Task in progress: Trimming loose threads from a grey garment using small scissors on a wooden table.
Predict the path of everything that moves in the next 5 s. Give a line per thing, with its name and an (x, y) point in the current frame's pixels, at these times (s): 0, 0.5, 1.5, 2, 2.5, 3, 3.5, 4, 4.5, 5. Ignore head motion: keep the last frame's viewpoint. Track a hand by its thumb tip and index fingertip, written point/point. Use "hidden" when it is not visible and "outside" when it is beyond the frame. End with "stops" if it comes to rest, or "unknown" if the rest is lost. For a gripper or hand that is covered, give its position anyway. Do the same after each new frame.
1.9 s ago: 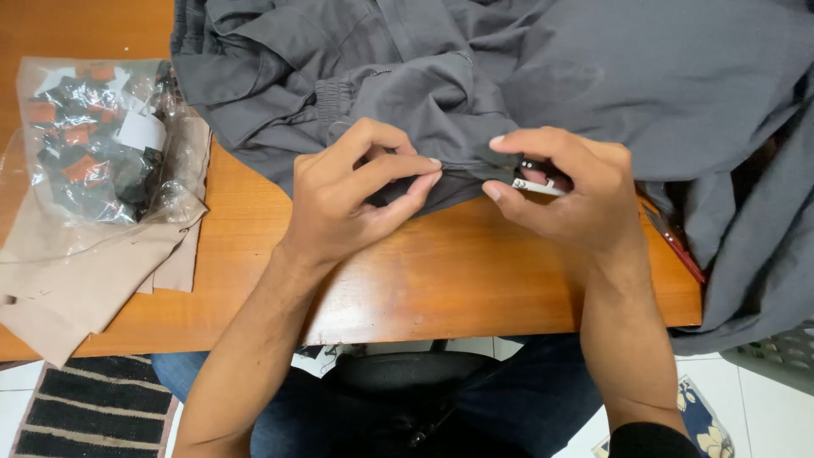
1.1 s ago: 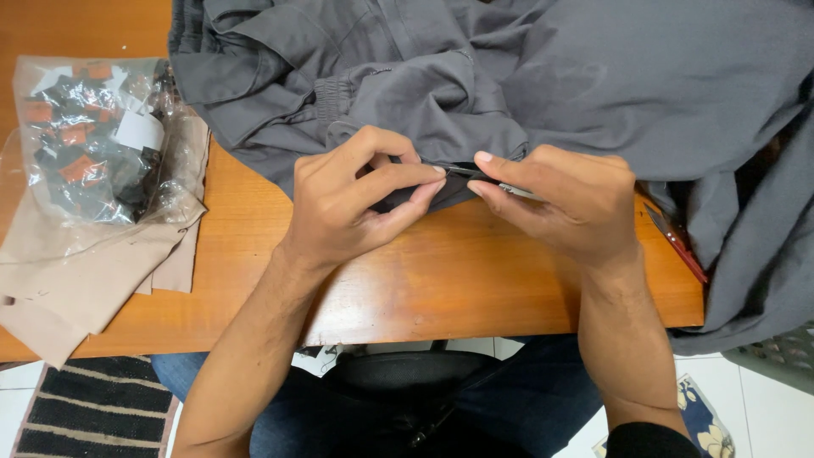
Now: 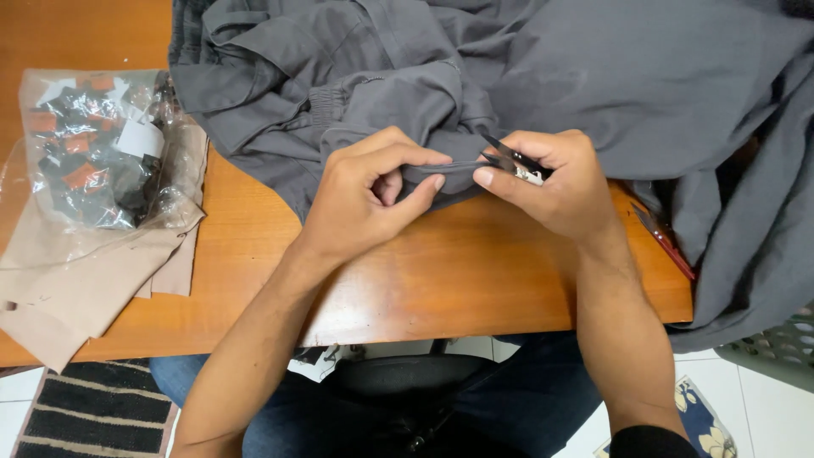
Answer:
black and silver thread snips: (514, 162) (504, 171) (498, 181) (504, 182) (512, 162) (501, 167) (509, 166) (525, 139) (487, 172) (479, 175)
left hand: (438, 178)/(447, 164) (429, 178)/(436, 173) (433, 180)/(437, 153) (443, 177)/(443, 169) (440, 168)/(444, 160) (441, 167)/(445, 162) (436, 164)/(438, 160) (427, 211)/(424, 211) (433, 182)/(431, 175) (436, 184)/(437, 177)
right hand: (479, 172)/(490, 177) (463, 184)/(472, 182) (481, 173)/(484, 161) (477, 190)/(484, 156) (481, 174)/(478, 163) (470, 178)/(467, 174) (491, 168)/(483, 167) (517, 143)/(508, 135) (479, 172)/(471, 178) (469, 174)/(464, 183)

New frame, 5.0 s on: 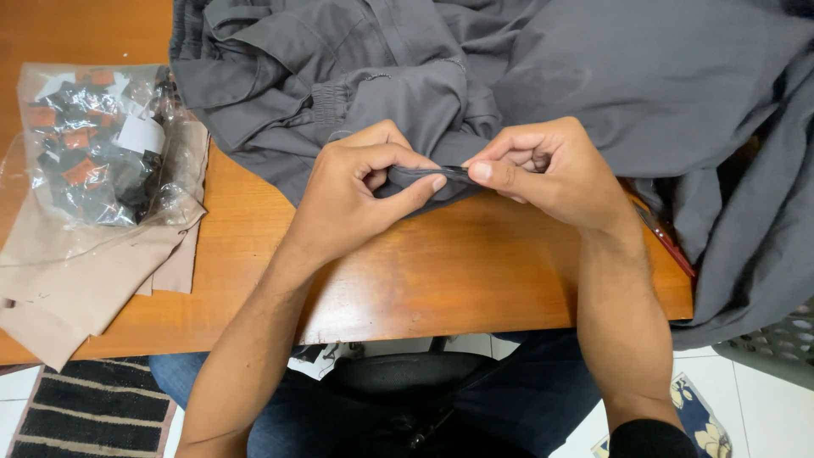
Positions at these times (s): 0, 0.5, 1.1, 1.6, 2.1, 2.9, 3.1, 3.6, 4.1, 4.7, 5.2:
black and silver thread snips: (483, 170) (481, 172) (479, 173) (482, 167) (480, 172) (521, 152) (521, 147) (529, 120) (548, 129) stops
grey garment: (506, 94) (506, 96) (505, 96) (506, 95) (506, 95) (515, 94) (522, 94) stops
left hand: (441, 180)/(442, 172) (441, 180)/(442, 173) (442, 184)/(440, 177) (442, 181)/(443, 178) (444, 181)/(441, 177) (409, 158)/(406, 160) (400, 157)/(394, 161) (442, 159)/(435, 146) (450, 196)/(441, 191) (446, 178)/(448, 167) (435, 170)/(440, 149)
right hand: (473, 169)/(468, 178) (474, 170)/(469, 178) (467, 171)/(468, 183) (473, 166)/(471, 176) (470, 169)/(470, 184) (480, 180)/(478, 151) (478, 160)/(489, 152) (496, 116)/(512, 145) (489, 125)/(528, 137) (483, 133)/(520, 143) (466, 160)/(523, 146)

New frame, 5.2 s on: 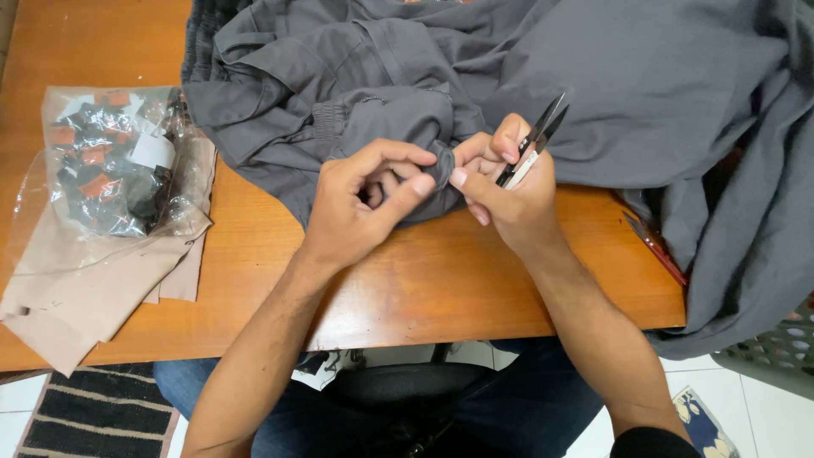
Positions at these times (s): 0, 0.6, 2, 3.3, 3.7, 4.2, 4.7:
black and silver thread snips: (530, 148) (520, 160) (536, 158) (502, 161) (504, 164) stops
left hand: (425, 181)/(430, 162) (419, 162)/(423, 149) (420, 179)/(431, 180) (431, 180)/(427, 167) (424, 185)/(427, 167) (421, 179)/(423, 167) (430, 188)/(425, 152)
right hand: (456, 171)/(508, 158) (444, 186)/(497, 170) (468, 172)/(498, 147) (450, 177)/(444, 173) (447, 179)/(449, 170) (457, 174)/(459, 168) (455, 174)/(457, 171)

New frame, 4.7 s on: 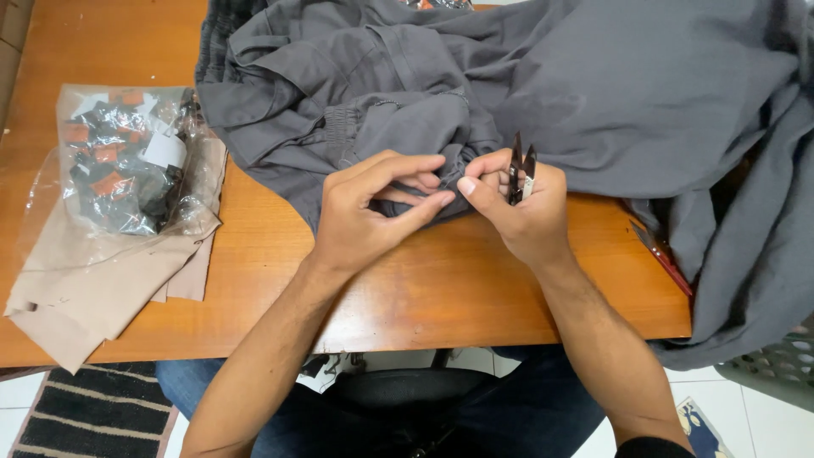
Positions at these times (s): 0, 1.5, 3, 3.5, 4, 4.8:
black and silver thread snips: (521, 172) (512, 200) (498, 210) (498, 209) (498, 207) (525, 188)
left hand: (445, 195)/(442, 159) (440, 187)/(440, 184) (448, 189)/(444, 187) (444, 186)/(442, 183) (445, 189)/(444, 187) (453, 192)/(460, 187)
right hand: (467, 181)/(469, 177) (494, 194)/(514, 173) (477, 203)/(496, 185) (475, 199)/(495, 186) (478, 198)/(493, 189) (491, 184)/(489, 166)

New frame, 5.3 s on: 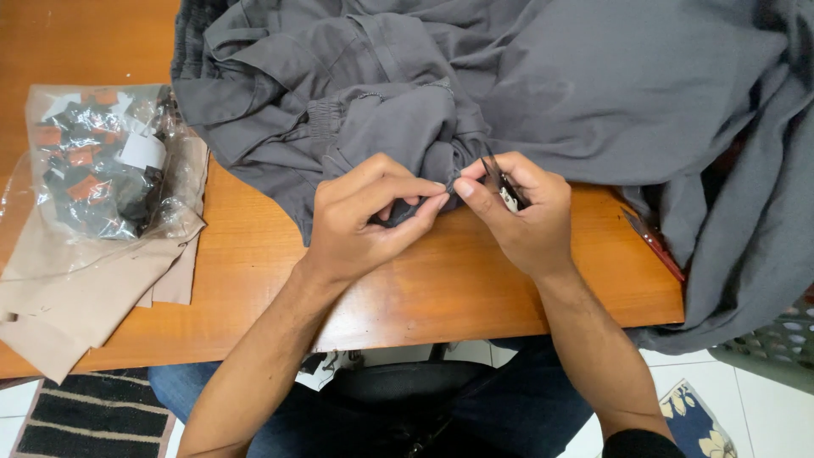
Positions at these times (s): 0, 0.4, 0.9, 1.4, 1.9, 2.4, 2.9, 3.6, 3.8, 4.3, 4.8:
black and silver thread snips: (504, 186) (509, 185) (494, 210) (492, 208) (490, 206) (558, 176) (518, 128) (515, 146) (517, 146) (513, 173) (497, 196)
left hand: (440, 194)/(443, 191) (428, 187)/(433, 189) (440, 190)/(443, 188) (441, 192)/(443, 195) (442, 192)/(443, 195) (485, 373)/(427, 342) (431, 200)/(435, 196) (423, 206)/(436, 185) (425, 206)/(434, 184) (427, 208)/(436, 197) (432, 214)/(441, 202)
right hand: (461, 182)/(466, 174) (473, 186)/(485, 151) (477, 199)/(480, 179) (481, 198)/(482, 176) (480, 197)/(477, 185) (549, 172)/(542, 138) (449, 176)/(514, 143) (459, 203)/(500, 159) (458, 202)/(502, 160) (467, 200)/(500, 180) (462, 224)/(459, 198)

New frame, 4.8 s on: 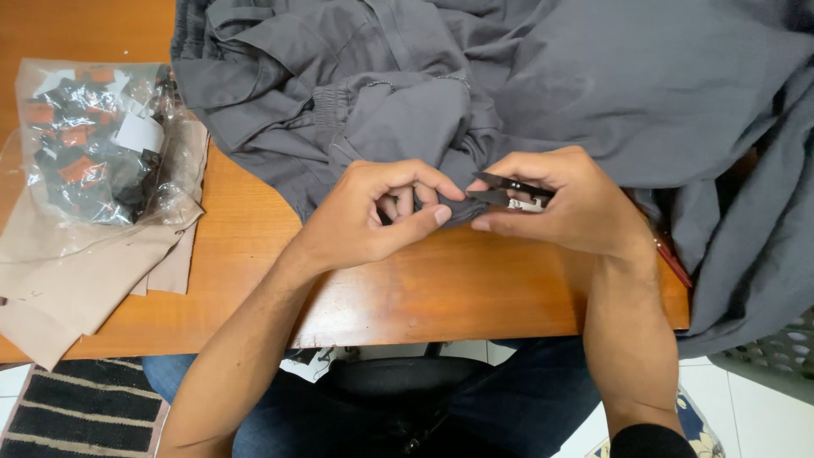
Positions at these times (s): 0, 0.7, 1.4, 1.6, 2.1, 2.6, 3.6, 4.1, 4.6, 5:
black and silver thread snips: (513, 195) (540, 193) (524, 212) (523, 213) (522, 215) (517, 192) (481, 187) (488, 182) (494, 184) (482, 162)
grey garment: (506, 103) (509, 104) (523, 104) (523, 104) (523, 104) (523, 105) (522, 102) stops
left hand: (443, 211)/(454, 199) (451, 207)/(454, 207) (461, 207)/(463, 208) (458, 205)/(462, 208) (458, 207)/(463, 210) (457, 208)/(454, 214) (428, 183)/(435, 155) (446, 201)/(453, 182) (448, 207)/(453, 192) (438, 187)/(449, 182)
right hand: (473, 223)/(472, 195) (508, 219)/(510, 172) (495, 229)/(499, 194) (493, 229)/(497, 197) (490, 233)/(496, 203) (473, 208)/(476, 197) (449, 205)/(457, 168) (457, 198)/(461, 184) (457, 200)/(465, 188) (457, 190)/(455, 181)

